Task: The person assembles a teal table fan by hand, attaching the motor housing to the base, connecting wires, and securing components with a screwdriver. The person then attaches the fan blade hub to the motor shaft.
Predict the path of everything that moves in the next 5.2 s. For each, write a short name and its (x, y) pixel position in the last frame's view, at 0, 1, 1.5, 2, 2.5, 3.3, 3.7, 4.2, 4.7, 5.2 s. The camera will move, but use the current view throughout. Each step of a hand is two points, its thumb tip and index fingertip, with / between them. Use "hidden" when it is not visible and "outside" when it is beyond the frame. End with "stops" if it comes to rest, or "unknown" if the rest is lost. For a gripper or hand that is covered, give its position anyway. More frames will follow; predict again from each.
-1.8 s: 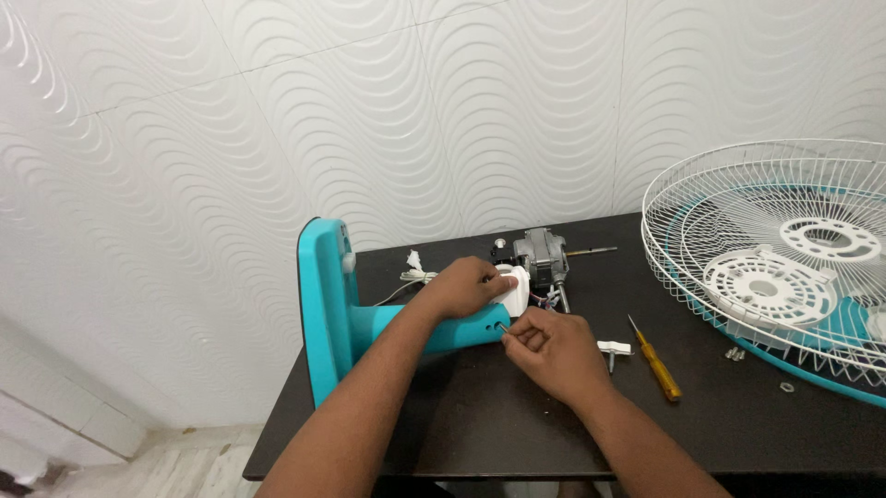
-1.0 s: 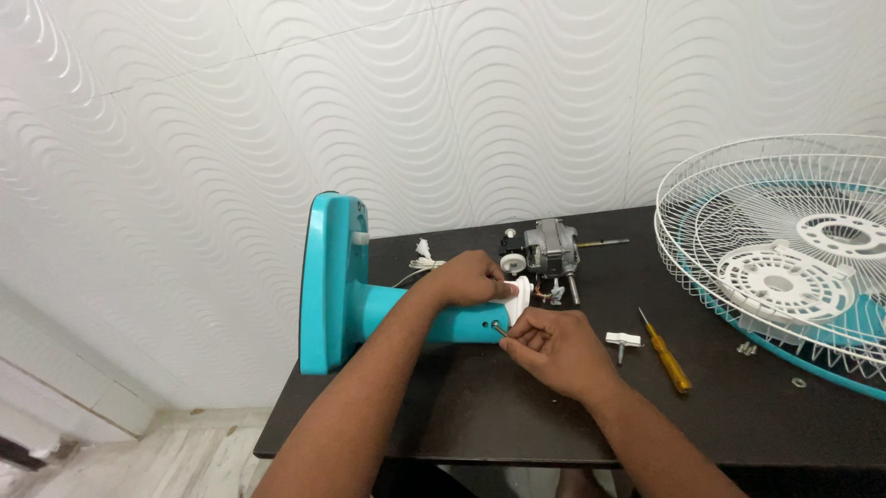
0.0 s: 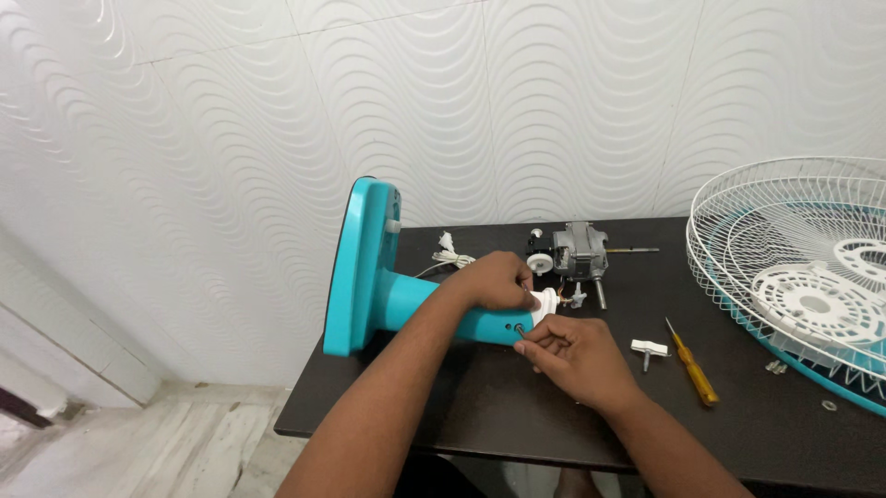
teal fan base with stem: (395, 290) (397, 288) (390, 280) (391, 282) (379, 296) (377, 302) (381, 303) (380, 312) (374, 322) (381, 320)
white plastic neck joint: (544, 304) (543, 311) (544, 311) (533, 322) (529, 328) (547, 332) (547, 332) (544, 322) (542, 318) (546, 313)
left hand: (533, 307)/(522, 298) (532, 308)/(516, 306) (527, 312)/(522, 296) (524, 318)/(551, 300) (516, 325)/(533, 304) (523, 369)/(510, 313) (494, 384)/(487, 328) (504, 362)/(493, 304) (511, 358)/(497, 296) (522, 359)/(508, 294)
right hand: (520, 348)/(526, 348) (514, 351)/(524, 355) (520, 342)/(530, 347) (533, 313)/(533, 297) (532, 330)/(542, 321) (580, 329)/(580, 316) (581, 322)/(585, 318) (558, 320)/(566, 308) (547, 325)/(558, 325) (544, 323)/(553, 320)

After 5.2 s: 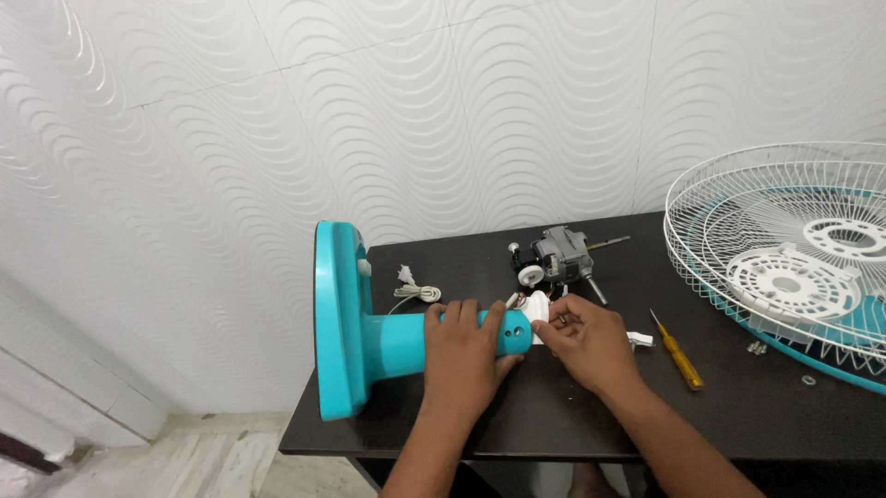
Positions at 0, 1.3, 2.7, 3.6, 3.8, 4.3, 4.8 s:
teal fan base with stem: (379, 338) (387, 328) (389, 319) (382, 335) (381, 330) (385, 324) (384, 324)
left hand: (517, 362)/(498, 301) (525, 365)/(508, 303) (524, 379)/(510, 325) (521, 362)/(512, 315) (521, 365)/(510, 316) (520, 361)/(512, 318) (525, 359)/(516, 306)
right hand: (535, 325)/(544, 322) (539, 336)/(549, 335) (542, 340)/(550, 336) (540, 339)/(551, 336) (540, 339)/(550, 339) (538, 322)/(554, 328) (536, 337)/(541, 340)

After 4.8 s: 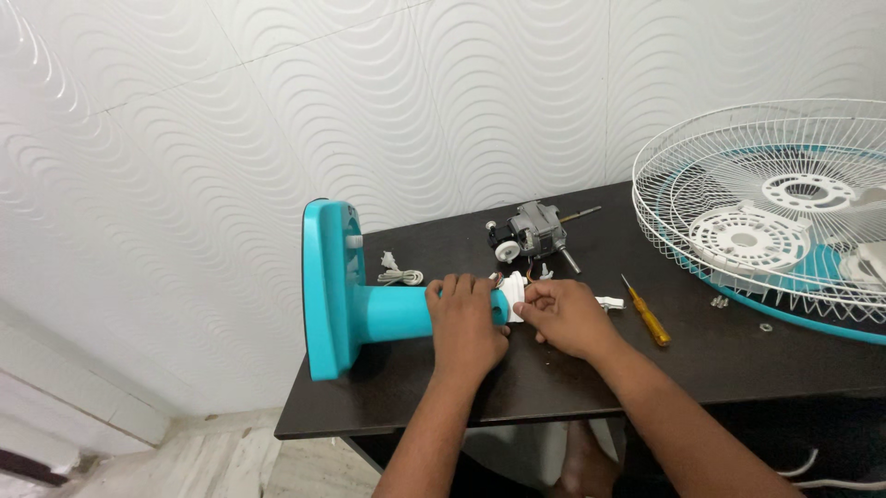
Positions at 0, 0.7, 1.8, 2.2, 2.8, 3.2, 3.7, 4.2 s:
white plastic neck joint: (514, 295) (515, 298) (515, 304) (515, 297) (515, 288) (514, 282) (498, 279) (499, 276)
left hand: (506, 330)/(493, 279) (498, 343)/(527, 280) (499, 342)/(529, 269) (498, 340)/(525, 274) (498, 338)/(525, 266) (498, 337)/(516, 263) (479, 334)/(493, 268) (481, 324)/(488, 286)
right hand: (515, 308)/(521, 311) (517, 304)/(522, 309) (517, 290)/(518, 280) (501, 322)/(505, 307) (503, 314)/(519, 302) (501, 318)/(502, 307) (502, 330)/(491, 296) (513, 305)/(517, 298)

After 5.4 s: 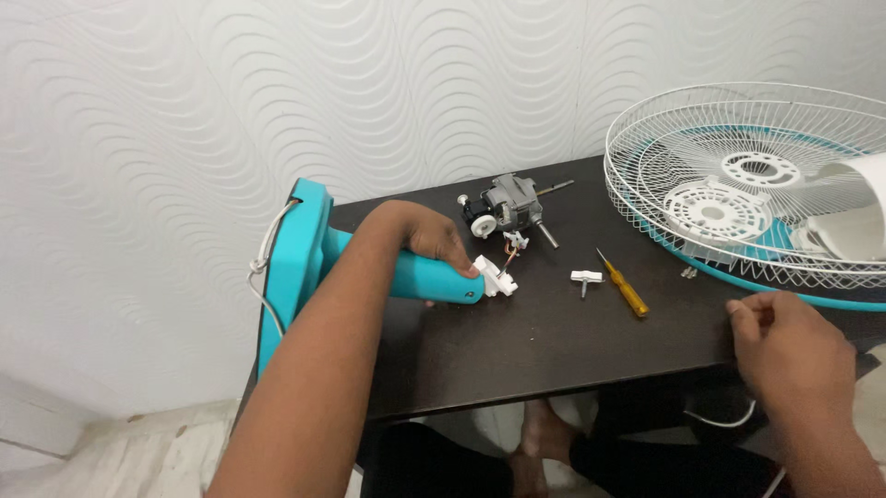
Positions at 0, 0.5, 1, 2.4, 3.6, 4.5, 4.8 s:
white plastic neck joint: (494, 277) (477, 264) stops
right hand: (734, 311)/(752, 320) (467, 290)/(471, 277) (457, 298)/(461, 288) (465, 299)/(470, 286) (456, 306)/(471, 290) (464, 294)/(472, 290) (463, 307)/(475, 297)

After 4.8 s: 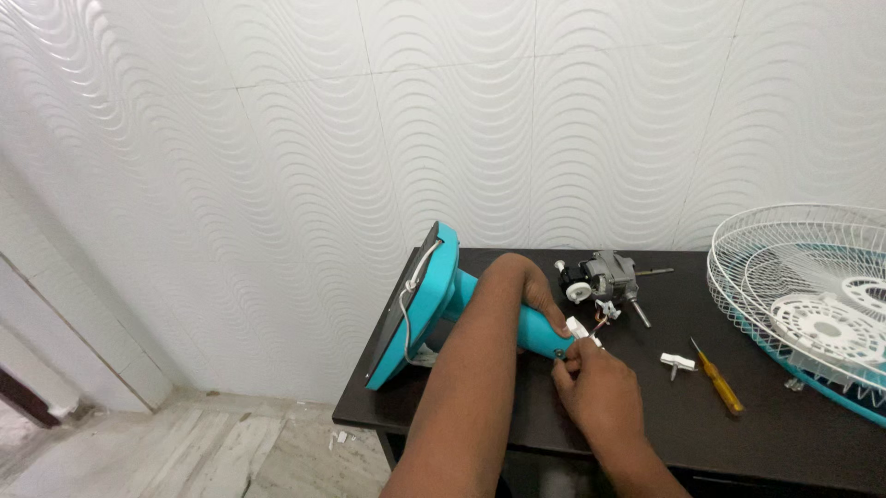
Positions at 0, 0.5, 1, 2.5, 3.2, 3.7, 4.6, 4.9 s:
left hand: (567, 341)/(540, 345) (566, 341)/(543, 345) (567, 343)/(556, 337) (578, 341)/(558, 336) (574, 347)/(554, 342) (572, 347)/(549, 343) (565, 344)/(547, 338) (559, 344)/(542, 338)
right hand: (557, 370)/(570, 364) (555, 359)/(567, 358) (571, 354)/(577, 347) (579, 352)/(577, 360) (564, 358)/(575, 368) (568, 354)/(576, 367) (555, 369)/(564, 372) (559, 358)/(564, 354)

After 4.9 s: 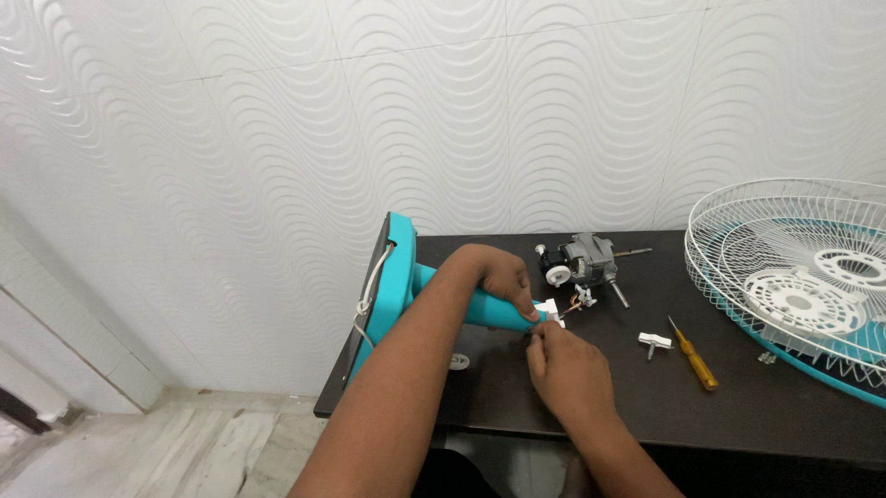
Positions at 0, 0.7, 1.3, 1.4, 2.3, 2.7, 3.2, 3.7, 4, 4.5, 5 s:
teal fan base with stem: (418, 285) (419, 286) (423, 283) (427, 281) (432, 282) (432, 283) (429, 286) (438, 280) (441, 306) (443, 281) (451, 252)
white plastic neck joint: (550, 311) (564, 313) (570, 315) (571, 313) (568, 310) (575, 321) (559, 322) (553, 328) (542, 324) (543, 323) (534, 323)
left hand: (533, 324)/(518, 319) (546, 318)/(529, 314) (551, 318)/(536, 313) (552, 318)/(536, 314) (551, 320)/(533, 317) (554, 324)/(541, 315) (531, 335)/(529, 315) (539, 311)/(544, 299) (512, 346)/(504, 343) (531, 341)/(504, 324) (511, 293)/(512, 296)
right hand: (534, 338)/(539, 334) (532, 348)/(542, 346) (516, 364)/(523, 357) (531, 345)/(543, 344) (537, 343)/(555, 338) (510, 368)/(519, 360) (543, 335)/(558, 300) (543, 332)/(551, 310) (536, 332)/(543, 306) (542, 335)/(547, 302) (531, 337)/(525, 304)

